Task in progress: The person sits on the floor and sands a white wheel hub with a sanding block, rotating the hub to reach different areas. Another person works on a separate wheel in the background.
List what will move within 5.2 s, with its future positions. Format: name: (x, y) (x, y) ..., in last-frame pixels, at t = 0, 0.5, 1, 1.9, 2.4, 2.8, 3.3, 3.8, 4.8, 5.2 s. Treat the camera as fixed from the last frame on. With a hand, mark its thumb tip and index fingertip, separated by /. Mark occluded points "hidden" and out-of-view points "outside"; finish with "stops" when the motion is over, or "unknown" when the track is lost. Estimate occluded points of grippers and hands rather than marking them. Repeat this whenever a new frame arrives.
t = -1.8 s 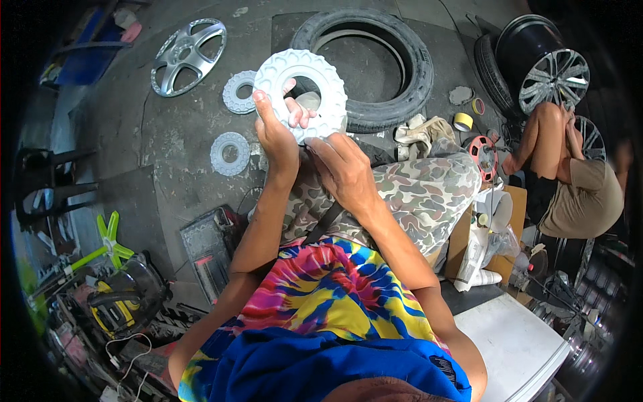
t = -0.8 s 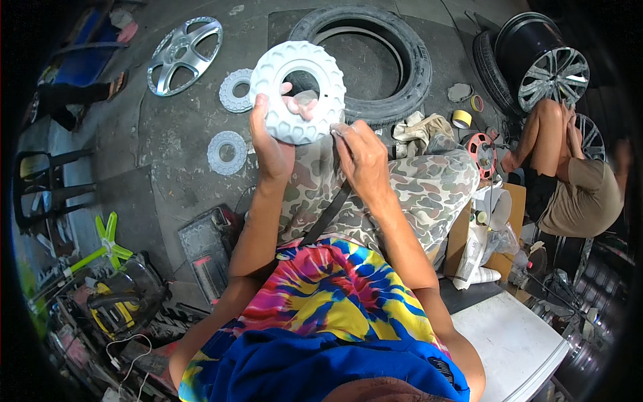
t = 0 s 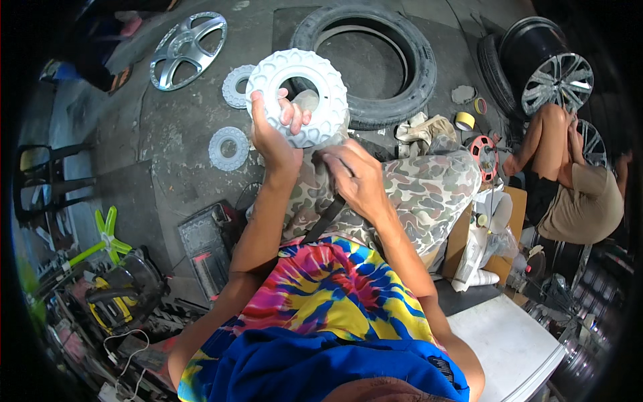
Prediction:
small tan sanding block: (331, 156) (346, 158) (323, 160) (325, 150) (344, 144) (327, 150) (326, 153) (328, 148) (320, 154) (316, 154)
left hand: (249, 94)/(282, 90) (251, 94)/(283, 90) (250, 97)/(283, 93) (254, 98)/(291, 90) (242, 86)/(283, 108) (240, 86)/(281, 101) (245, 83)/(284, 101) (241, 90)/(281, 104) (244, 90)/(284, 105) (246, 88)/(286, 104)
right hand: (332, 157)/(327, 148) (338, 155)/(336, 146) (319, 162)/(316, 152) (332, 161)/(324, 144) (342, 153)/(340, 138) (330, 157)/(323, 145) (334, 162)/(326, 145) (329, 152)/(325, 139) (325, 161)/(317, 143) (327, 166)/(315, 148)

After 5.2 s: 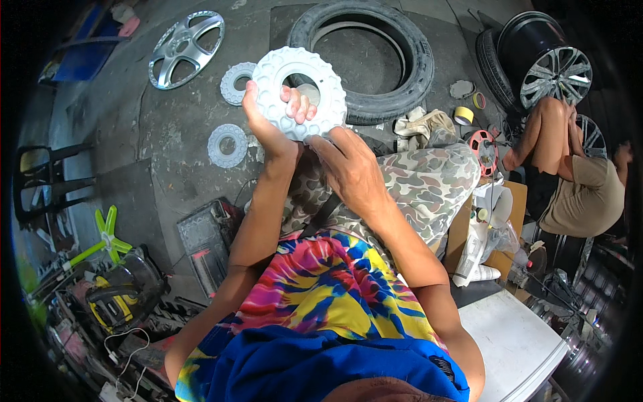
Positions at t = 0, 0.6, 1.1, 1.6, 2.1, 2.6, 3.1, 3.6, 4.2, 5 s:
small tan sanding block: (311, 147) (347, 136) (335, 149) (326, 157) (348, 160) (325, 136) (316, 139) (307, 122) (344, 137) (335, 133)
left hand: (241, 84)/(281, 99) (237, 91)/(292, 91) (245, 89)/(284, 107) (248, 89)/(286, 108) (249, 88)/(286, 108) (249, 92)/(288, 106) (252, 94)/(291, 110) (266, 91)/(306, 78) (273, 95)/(312, 90) (241, 84)/(270, 76)
right hand: (323, 159)/(311, 141) (345, 140)/(344, 133) (334, 150)/(330, 141) (332, 161)/(325, 151) (340, 162)/(336, 153) (324, 142)/(319, 133) (317, 141)/(312, 128) (306, 121)/(302, 112) (342, 142)/(338, 136) (339, 144)/(334, 128)

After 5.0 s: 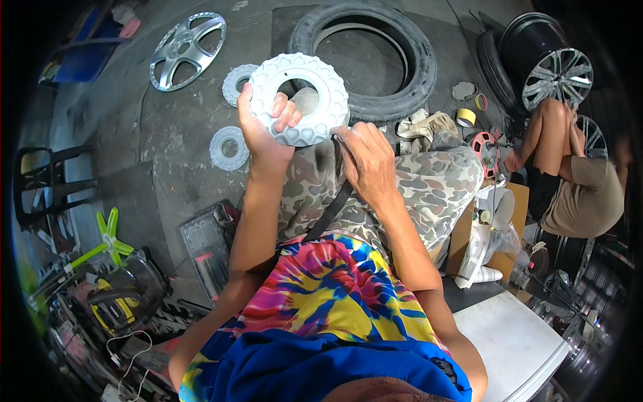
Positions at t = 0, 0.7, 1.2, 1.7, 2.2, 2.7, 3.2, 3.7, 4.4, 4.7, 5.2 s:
white ring-shaped wheel hub cap: (298, 98) (298, 98) (298, 99) (297, 101) (301, 103) (300, 100) (302, 102) (314, 97) (311, 101) (310, 105) (310, 100)
small tan sanding block: (339, 137) (339, 139) (325, 148) (324, 151) (321, 159) (322, 153) (315, 157) (318, 157) (322, 158) (333, 153) (350, 146)
left hand: (244, 87)/(273, 79) (244, 85)/(275, 80) (243, 88)/(277, 83) (244, 87)/(276, 88) (247, 89)/(280, 95) (246, 89)/(281, 95) (249, 90)/(281, 100) (263, 86)/(295, 89) (257, 82)/(295, 82) (258, 82)/(294, 88) (255, 90)/(292, 86)
right hand: (343, 148)/(338, 132) (348, 150)/(344, 138) (331, 156)/(325, 143) (332, 161)/(324, 144) (325, 170)/(321, 154) (328, 164)/(321, 150) (324, 167)/(313, 146) (336, 155)/(330, 140) (329, 170)/(324, 153) (337, 177)/(331, 165) (348, 156)/(346, 142)

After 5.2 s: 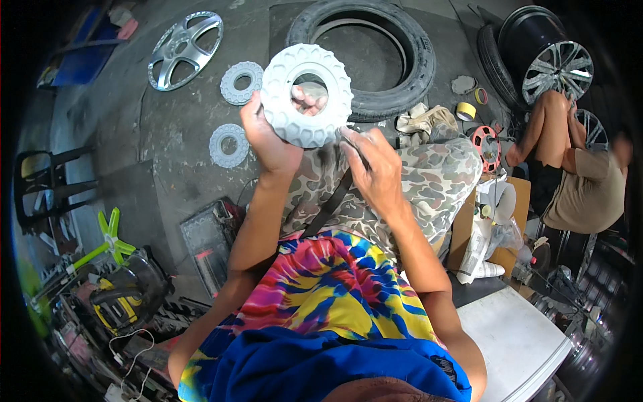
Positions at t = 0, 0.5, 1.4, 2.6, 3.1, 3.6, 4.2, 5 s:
small tan sanding block: (348, 141) (323, 154) (331, 150) (351, 129) (336, 159) (332, 160) (328, 154) (322, 156)
left hand: (251, 86)/(288, 81) (252, 83)/(282, 85) (257, 85)/(287, 90) (251, 85)/(292, 94) (248, 83)/(283, 104) (255, 84)/(290, 88) (253, 86)/(290, 114) (252, 86)/(287, 103)
right hand: (346, 151)/(344, 136) (329, 159)/(323, 148) (334, 156)/(330, 145) (348, 129)/(346, 122) (333, 163)/(328, 152) (335, 166)/(329, 153) (329, 158)/(324, 148) (328, 158)/(322, 147)

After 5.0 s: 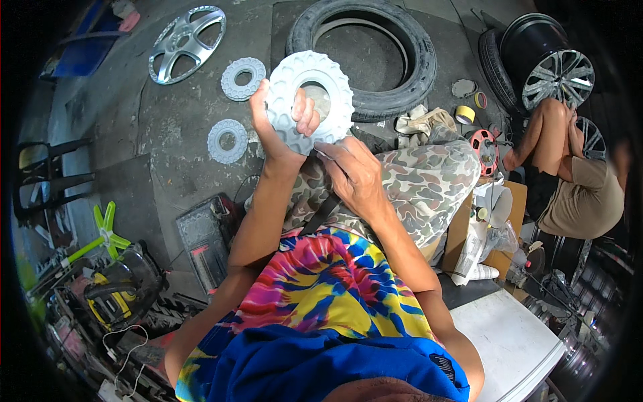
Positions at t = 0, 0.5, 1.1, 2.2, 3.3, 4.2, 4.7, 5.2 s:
white ring-shaped wheel hub cap: (309, 102) (315, 102) (312, 104) (313, 100) (315, 102) (301, 91) stops
small tan sanding block: (323, 154) (324, 151) (331, 166) (297, 109) (296, 120) (365, 124) (344, 156) (332, 169)
left hand: (255, 82)/(290, 100) (263, 83)/(299, 104) (264, 84)/(296, 110) (258, 83)/(296, 85) (267, 87)/(296, 82) (254, 87)/(284, 80) (248, 95)/(277, 84) (255, 95)/(274, 82)
right hand: (328, 156)/(323, 145) (324, 155)/(320, 148) (322, 165)/(318, 155) (300, 136)/(292, 104) (309, 136)/(293, 111) (356, 127)/(355, 114) (335, 158)/(329, 144) (318, 166)/(315, 153)

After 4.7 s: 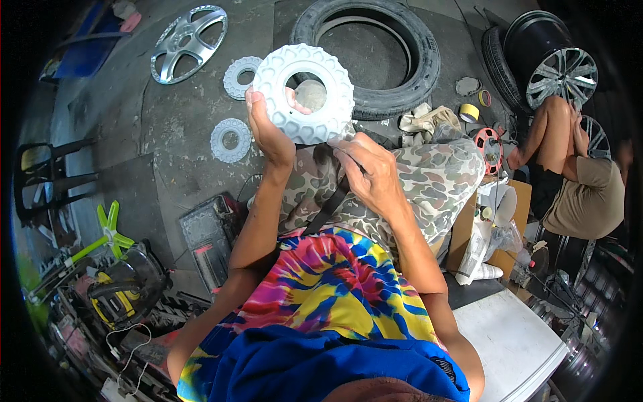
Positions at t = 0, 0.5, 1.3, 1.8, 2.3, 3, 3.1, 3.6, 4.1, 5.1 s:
white ring-shaped wheel hub cap: (303, 93) (306, 93) (310, 93) (311, 92) (305, 93) (305, 95) (306, 93) (304, 93) (307, 92) (413, 40)
small tan sanding block: (348, 155) (336, 168) (321, 152) (316, 151) (343, 139) (354, 162) (349, 153) (340, 151) (347, 152) (468, 121)
left hand: (250, 93)/(280, 82) (257, 93)/(277, 80) (264, 96)/(275, 78) (269, 96)/(278, 76) (263, 93)/(295, 100) (261, 93)/(291, 100) (263, 93)/(291, 100) (264, 93)/(293, 101) (266, 94)/(295, 102) outside/(393, 18)
right hand: (339, 157)/(332, 143) (321, 165)/(318, 152) (328, 160)/(322, 147) (325, 163)/(320, 148) (343, 148)/(341, 135) (333, 155)/(331, 149) (334, 149)/(332, 143) (333, 151)/(331, 143) (330, 150)/(326, 145) (454, 126)/(462, 118)

